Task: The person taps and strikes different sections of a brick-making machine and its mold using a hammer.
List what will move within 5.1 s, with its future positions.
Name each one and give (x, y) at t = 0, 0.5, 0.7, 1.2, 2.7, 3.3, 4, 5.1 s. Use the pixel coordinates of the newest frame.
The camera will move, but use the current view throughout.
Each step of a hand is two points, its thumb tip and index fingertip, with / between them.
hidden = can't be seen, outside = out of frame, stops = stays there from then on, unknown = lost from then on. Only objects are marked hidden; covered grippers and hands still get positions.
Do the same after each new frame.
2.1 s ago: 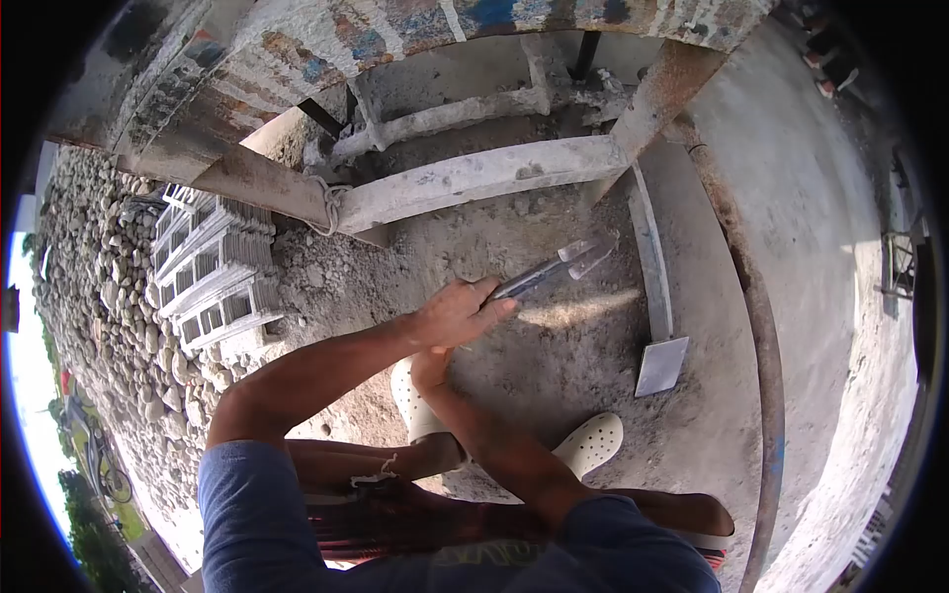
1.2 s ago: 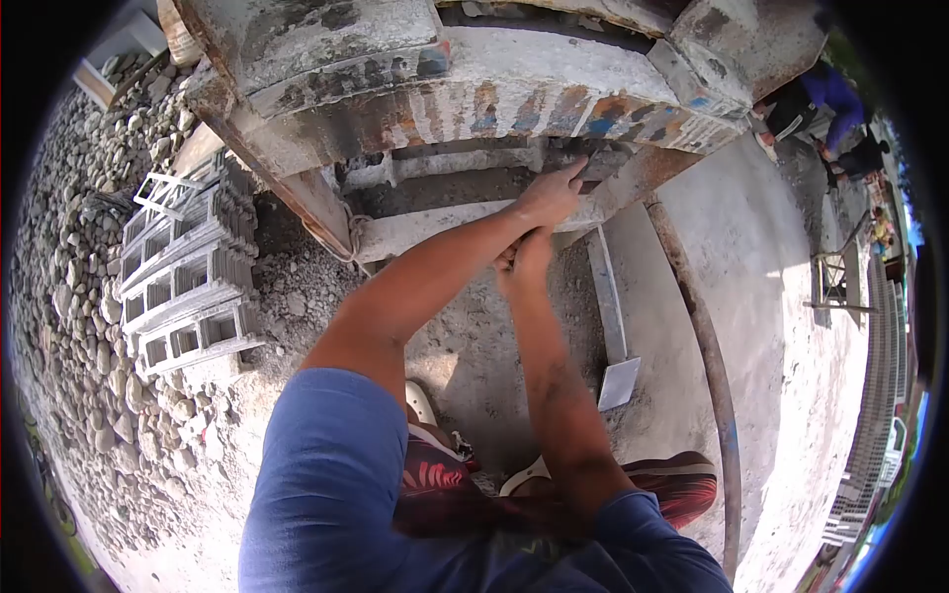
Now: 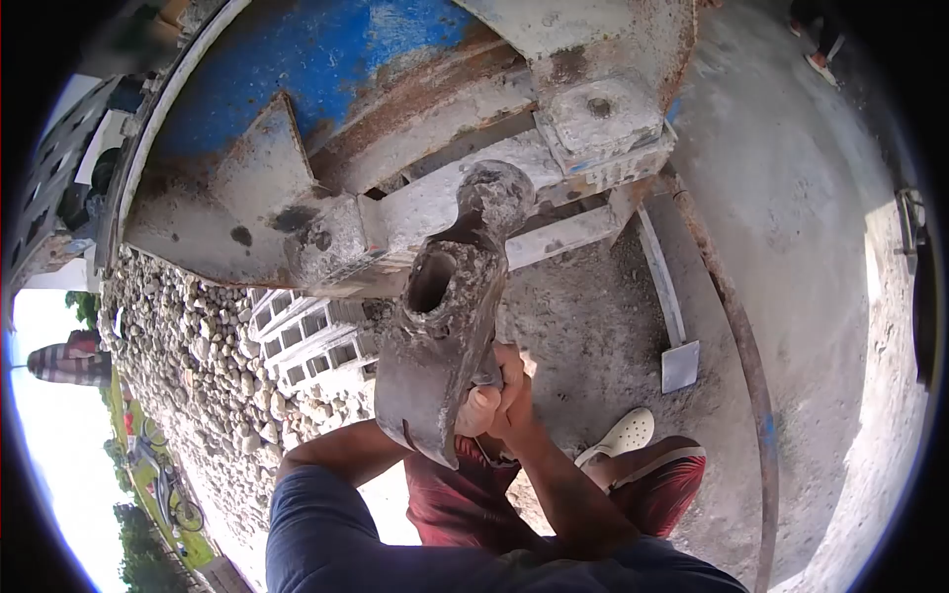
metal claw hammer: (463, 326) (482, 251) (475, 258) (469, 294) (573, 244) (480, 289) (566, 250) (369, 443)
left hand: (507, 382)/(509, 377) (473, 276)/(501, 347) (478, 259)/(502, 323) (421, 304)/(497, 368) (552, 255)/(584, 341) (473, 289)/(510, 354) (547, 264)/(576, 346) (387, 426)/(417, 482)
right hand: (481, 389)/(482, 360) (496, 441)/(475, 486) (518, 427)/(491, 472) (492, 491)/(498, 504) (576, 423)/(541, 464) (506, 449)/(497, 448) (575, 427)/(530, 489) (395, 536)/(406, 572)

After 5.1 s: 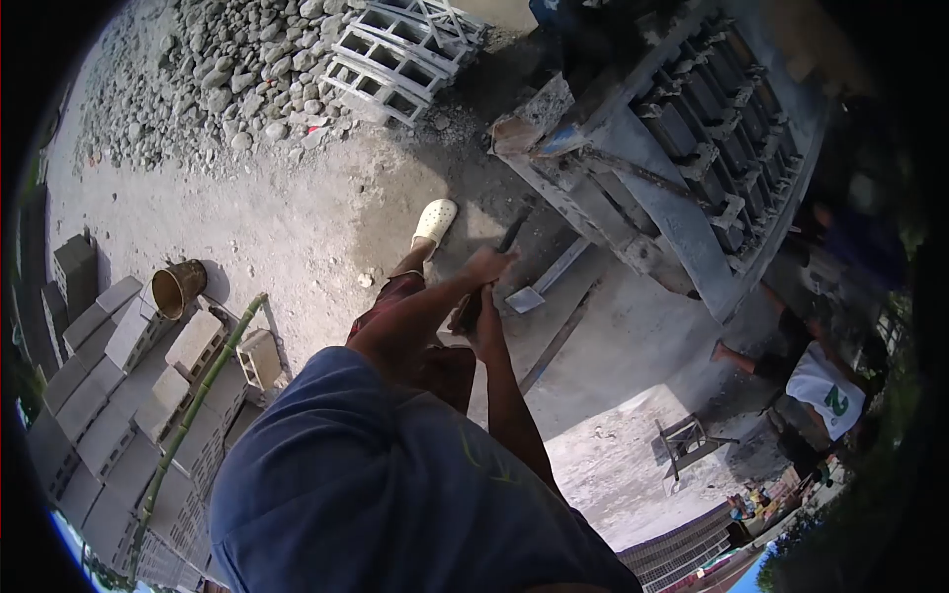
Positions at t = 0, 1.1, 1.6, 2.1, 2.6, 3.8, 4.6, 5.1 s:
metal claw hammer: (503, 248) (358, 379) (602, 419) (723, 356) (782, 384) (785, 207) (846, 134) (775, 105)
rusty flat metal bar: (641, 173) (641, 173) (641, 173) (641, 173) (662, 190) (502, 144) hidden hidden
left hand: (517, 251)/(497, 272) (364, 392)/(348, 392) (601, 446)/(580, 434) (631, 200)/(654, 179) (586, 154)/(602, 152) (486, 162)/(477, 160) (868, 160)/(846, 170) (786, 118)/(775, 138)
right hand: (489, 290)/(466, 304) (479, 446)/(472, 447) (564, 452)/(544, 432) (690, 392)/(656, 388) (750, 392)/(720, 373) (767, 257)/(737, 264) (801, 184)/(778, 180) (754, 160)/(727, 156)

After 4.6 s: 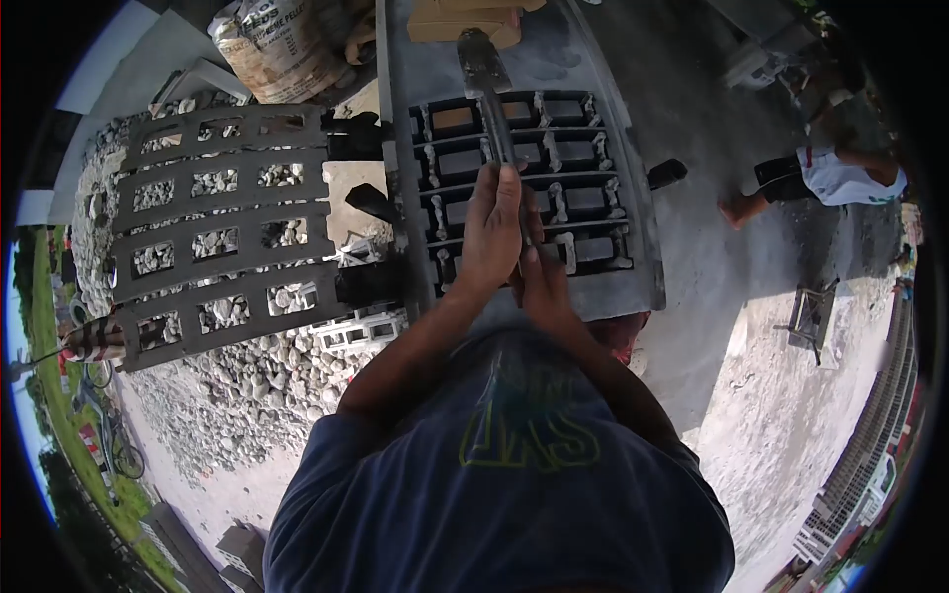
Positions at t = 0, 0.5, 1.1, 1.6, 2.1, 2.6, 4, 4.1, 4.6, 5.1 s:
metal claw hammer: (501, 145) (477, 184) (529, 179) (508, 88) (508, 47) (500, 83) (423, 159) (409, 118) (424, 94) (423, 124)
left hand: (507, 171)/(531, 182) (485, 190)/(498, 215) (527, 181)/(521, 193) (512, 90)/(515, 121) (501, 57)/(520, 92) (493, 99)/(514, 133) (424, 162)/(445, 183) (408, 125)/(433, 148) (423, 101)/(440, 125) (427, 147)/(447, 168)
right hand: (521, 254)/(515, 264) (499, 262)/(485, 284) (498, 254)/(486, 264) (508, 178)/(486, 206) (515, 141)/(489, 170) (509, 177)/(489, 201) (455, 218)/(452, 252) (443, 191)/(438, 226) (442, 164)/(428, 197) (450, 201)/(437, 232)

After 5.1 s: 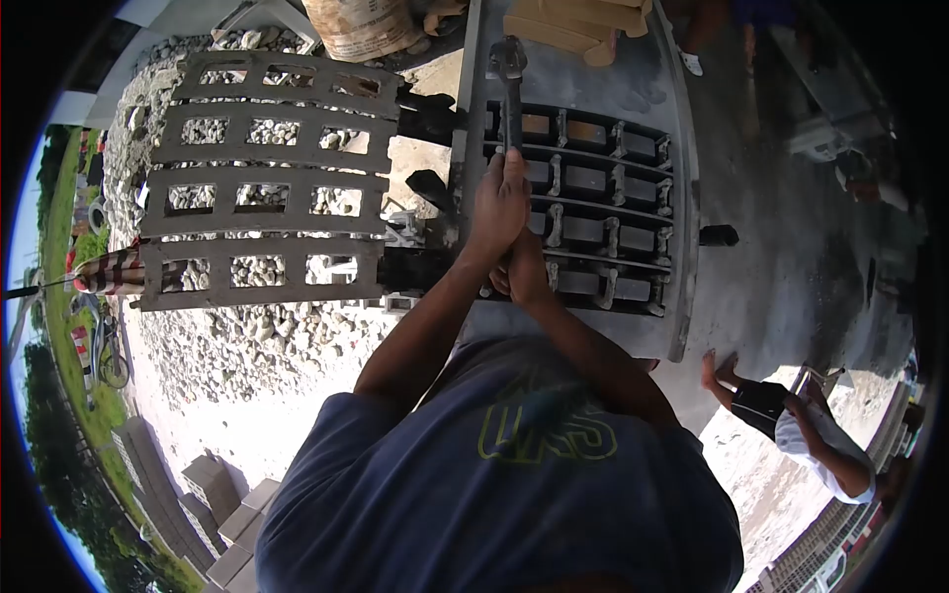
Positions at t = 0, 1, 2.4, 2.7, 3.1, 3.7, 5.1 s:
metal claw hammer: (512, 133) (491, 197) (499, 244) (468, 284) (481, 265) (485, 229) (465, 99)
left hand: (512, 160)/(524, 184) (500, 200)/(508, 229) (512, 251)/(509, 263) (517, 338)/(512, 331) (507, 292)/(504, 297) (511, 267)/(505, 276) (481, 134)/(498, 160)
right hand: (518, 217)/(498, 244) (504, 261)/(491, 297) (512, 297)/(499, 331) (498, 354)/(486, 367) (501, 333)/(485, 367) (503, 312)/(487, 350) (493, 201)/(468, 233)

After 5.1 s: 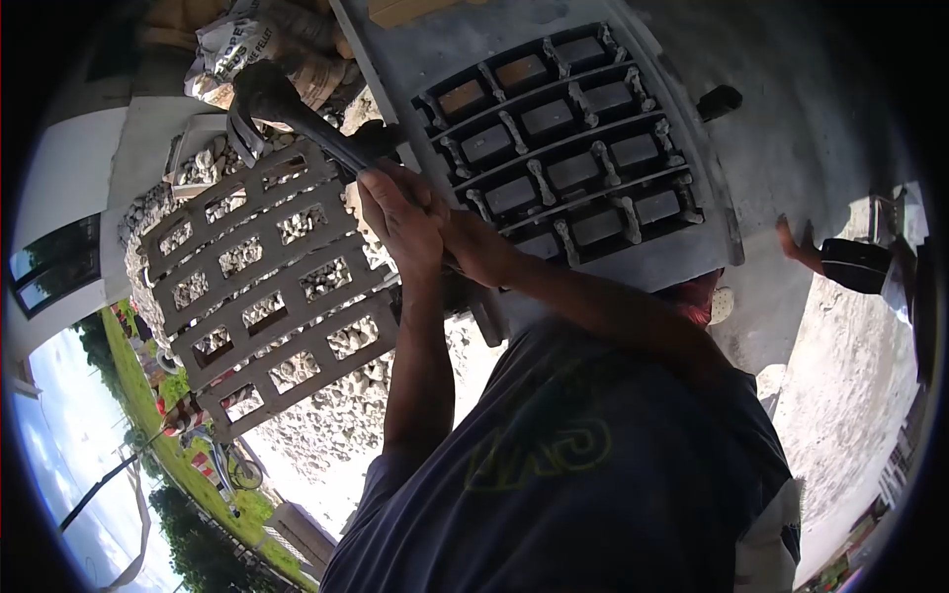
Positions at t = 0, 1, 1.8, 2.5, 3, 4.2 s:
metal claw hammer: (341, 148) (443, 101) (556, 91) (589, 2) (607, 21) (627, 15)
left hand: (368, 175)/(410, 181) (471, 124)/(499, 147) (562, 101)/(567, 133) (604, 8)/(611, 54) (616, 37)/(619, 78) (666, 43)/(655, 76)
right hand: (437, 216)/(437, 255) (513, 189)/(496, 223) (571, 168)/(542, 194) (608, 102)/(571, 133) (617, 113)/(590, 141) (652, 123)/(625, 159)

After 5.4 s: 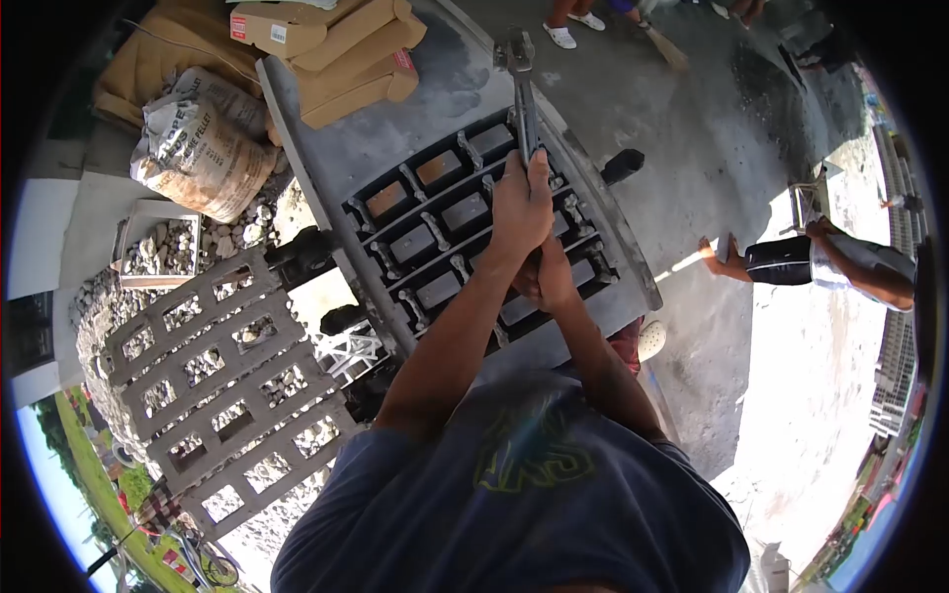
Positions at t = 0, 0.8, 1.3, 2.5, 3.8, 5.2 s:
metal claw hammer: (528, 133) (531, 152) (535, 177) (570, 207) (599, 249) (608, 297)
left hand: (541, 154)/(539, 174) (536, 161)/(535, 190) (549, 189)/(541, 210) (596, 246)/(583, 273) (610, 294)/(598, 312) (615, 340)/(599, 346)
right hand: (544, 219)/(525, 255) (539, 221)/(513, 244) (538, 250)/(513, 273) (573, 293)/(542, 321) (585, 336)/(545, 356) (582, 373)/(545, 393)

